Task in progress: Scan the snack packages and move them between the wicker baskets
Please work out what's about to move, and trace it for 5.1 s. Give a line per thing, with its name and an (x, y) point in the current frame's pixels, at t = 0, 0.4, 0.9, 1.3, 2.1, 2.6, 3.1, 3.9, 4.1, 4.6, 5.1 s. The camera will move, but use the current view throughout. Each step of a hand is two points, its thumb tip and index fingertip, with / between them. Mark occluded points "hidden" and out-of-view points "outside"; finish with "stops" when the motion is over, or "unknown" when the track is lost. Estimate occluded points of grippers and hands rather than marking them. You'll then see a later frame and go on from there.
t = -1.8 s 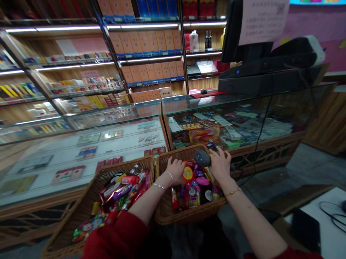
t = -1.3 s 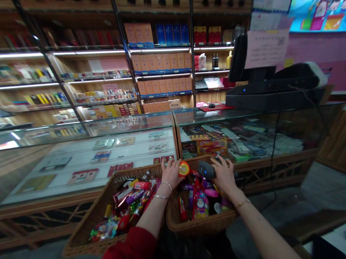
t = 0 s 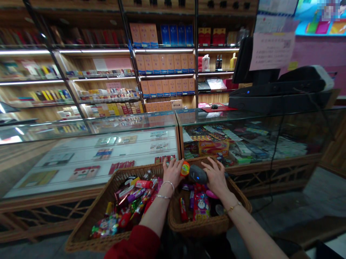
round orange candy container: (185, 169) (185, 169) (185, 170) (185, 169) (185, 169) (184, 169) (185, 168) (175, 172) (168, 173) (153, 172) (157, 178)
left hand: (183, 176)/(185, 160) (183, 176)/(185, 160) (183, 177)/(185, 160) (183, 176)/(185, 161) (184, 177)/(184, 161) (184, 176)/(183, 160) (186, 176)/(182, 160) (177, 182)/(170, 164) (170, 183)/(162, 166) (155, 180)/(146, 165) (155, 181)/(146, 167)

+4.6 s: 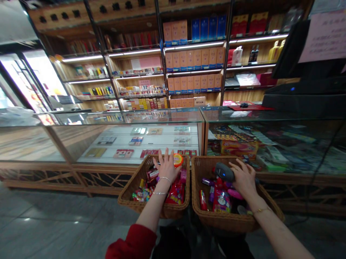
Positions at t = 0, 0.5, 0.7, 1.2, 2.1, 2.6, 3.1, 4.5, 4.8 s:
gray handheld barcode scanner: (225, 172) (225, 171) (226, 170) (229, 165) (243, 164) (244, 164) (244, 164) (217, 165) (217, 166)
round pink candy container: (235, 194) (235, 194) (235, 194) (235, 194) (235, 194) (235, 194) (231, 187) (202, 158) (202, 158)
left hand: (180, 166)/(173, 152) (179, 167)/(172, 154) (181, 166)/(174, 153) (198, 167)/(192, 150) (233, 190)/(223, 175) (245, 197)/(233, 190) (241, 193)/(227, 185) (202, 164)/(200, 150) (202, 165)/(200, 151)
right hand: (235, 175)/(228, 172) (234, 175)/(229, 171) (235, 174)/(229, 170) (239, 171)/(234, 166) (254, 171)/(248, 167) (252, 170)/(247, 165) (253, 170)/(248, 166) (227, 170)/(221, 165) (227, 171)/(221, 166)

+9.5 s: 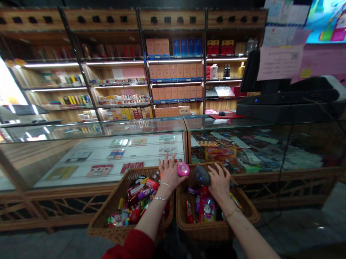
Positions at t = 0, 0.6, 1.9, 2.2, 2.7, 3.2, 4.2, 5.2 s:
gray handheld barcode scanner: (203, 176) (202, 177) (193, 182) (192, 181) (198, 177) (209, 174) (212, 180) (211, 172)
round pink candy container: (183, 170) (179, 173) hidden hidden (131, 206) stops
red candy tube: (189, 212) (189, 212) (189, 212) (189, 212) (189, 212) (189, 212) hidden (196, 186)
left hand: (186, 178)/(180, 164) (182, 181)/(175, 168) (144, 198)/(130, 186) (147, 195)/(134, 183) (167, 185)/(157, 171) (191, 190)/(185, 170) (205, 219)/(201, 211) (194, 200)/(198, 177)
right hand: (212, 179)/(207, 175) (210, 180)/(205, 176) (201, 182)/(197, 180) (200, 183)/(195, 180) (206, 180)/(201, 176) (217, 178)/(212, 173) (219, 180)/(215, 178) (220, 175)/(215, 170)

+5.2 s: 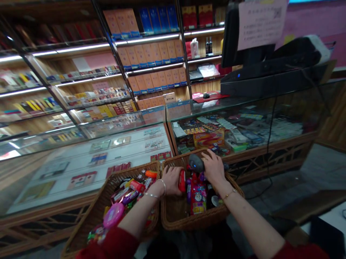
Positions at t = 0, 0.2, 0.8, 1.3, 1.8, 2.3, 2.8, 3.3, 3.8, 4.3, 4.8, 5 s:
gray handheld barcode scanner: (197, 163) (197, 163) (187, 170) (187, 173) (187, 176) (187, 176) (188, 176) (188, 176) (188, 176) (189, 173) (192, 168) (192, 170)
red candy tube: (182, 181) (175, 175) (172, 173) (174, 176) (170, 175) stops
left hand: (182, 195)/(184, 171) (177, 191)/(175, 163) (176, 185)/(170, 161) (176, 187)/(174, 164) (171, 181)/(171, 163) (172, 180)/(170, 162) (172, 180)/(171, 162) (173, 180)/(171, 162) (172, 181)/(171, 163) stops
right hand: (206, 165)/(201, 160) (206, 165)/(200, 160) (198, 171)/(190, 167) (198, 174)/(189, 169) (198, 176)/(189, 171) (198, 176)/(189, 172) (197, 176)/(189, 172) (197, 176)/(189, 172) (197, 176)/(189, 172) (198, 175)/(193, 171) (201, 171)/(196, 167) (201, 173)/(196, 168)

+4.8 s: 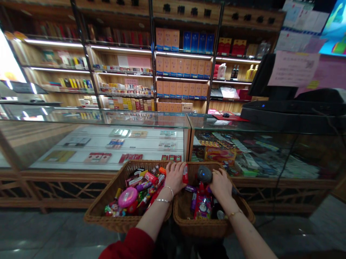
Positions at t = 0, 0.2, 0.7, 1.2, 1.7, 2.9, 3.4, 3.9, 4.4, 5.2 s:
gray handheld barcode scanner: (205, 175) (205, 177) (205, 178) (205, 178) (206, 179) (208, 180) (207, 177) (212, 173) (220, 173) (226, 173)
red candy tube: (185, 175) (185, 174) (184, 173) (178, 170) (165, 173) (150, 180) (142, 182) (134, 185) (125, 187) (125, 187)
left hand: (184, 182)/(187, 163) (185, 183)/(186, 163) (189, 183)/(182, 162) (183, 179)/(176, 159) (167, 179)/(162, 160) (148, 184)/(140, 167) (164, 179)/(155, 163) unknown
right hand: (214, 180)/(209, 176) (213, 182)/(209, 177) (214, 183)/(209, 176) (214, 183)/(210, 177) (214, 183)/(211, 177) (215, 184)/(212, 178) (215, 183)/(212, 176) (220, 179)/(216, 172) (228, 179)/(225, 174) (234, 180)/(230, 175)

